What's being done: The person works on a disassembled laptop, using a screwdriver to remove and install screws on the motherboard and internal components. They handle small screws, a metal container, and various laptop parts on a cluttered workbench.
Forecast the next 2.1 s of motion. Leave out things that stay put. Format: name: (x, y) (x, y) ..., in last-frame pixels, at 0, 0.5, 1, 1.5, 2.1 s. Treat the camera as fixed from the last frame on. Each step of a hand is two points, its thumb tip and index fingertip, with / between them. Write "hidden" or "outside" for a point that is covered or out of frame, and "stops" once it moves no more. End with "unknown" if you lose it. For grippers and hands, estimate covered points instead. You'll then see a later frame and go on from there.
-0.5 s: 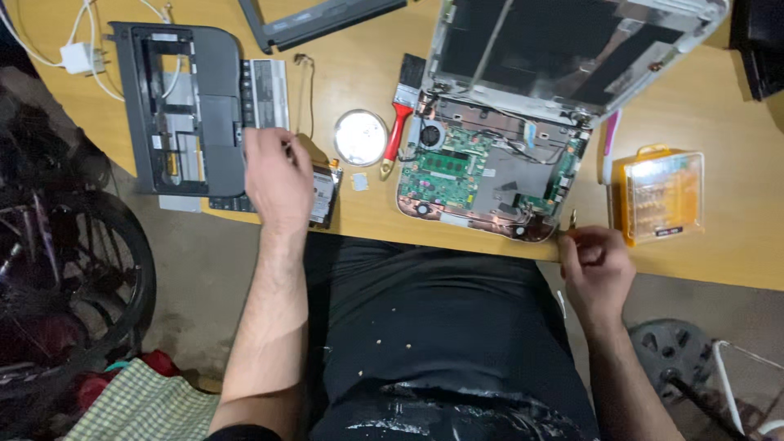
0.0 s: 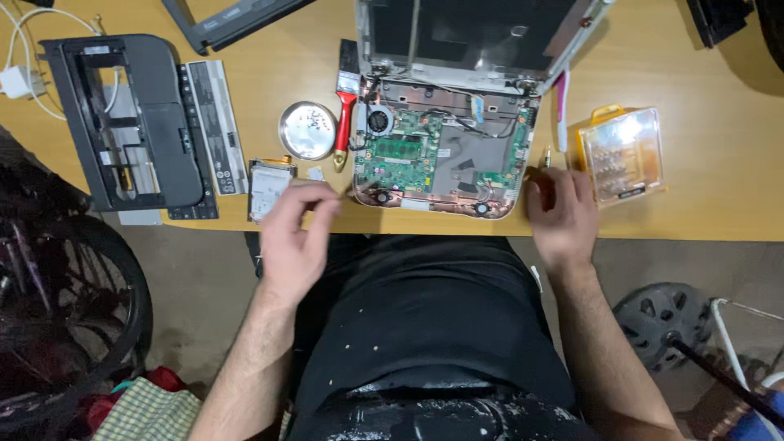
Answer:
thin cable with small connectors: (347, 192) (465, 221) (464, 203) (461, 196) (493, 187)
left hand: (334, 196)/(335, 195) (432, 228)/(430, 230) (417, 202)/(423, 199) (422, 194)/(426, 192) (488, 183)/(488, 179)
right hand: (531, 183)/(546, 172) (501, 209)/(504, 184) (508, 211)/(511, 195) (498, 197)/(497, 189) (501, 193)/(497, 184)

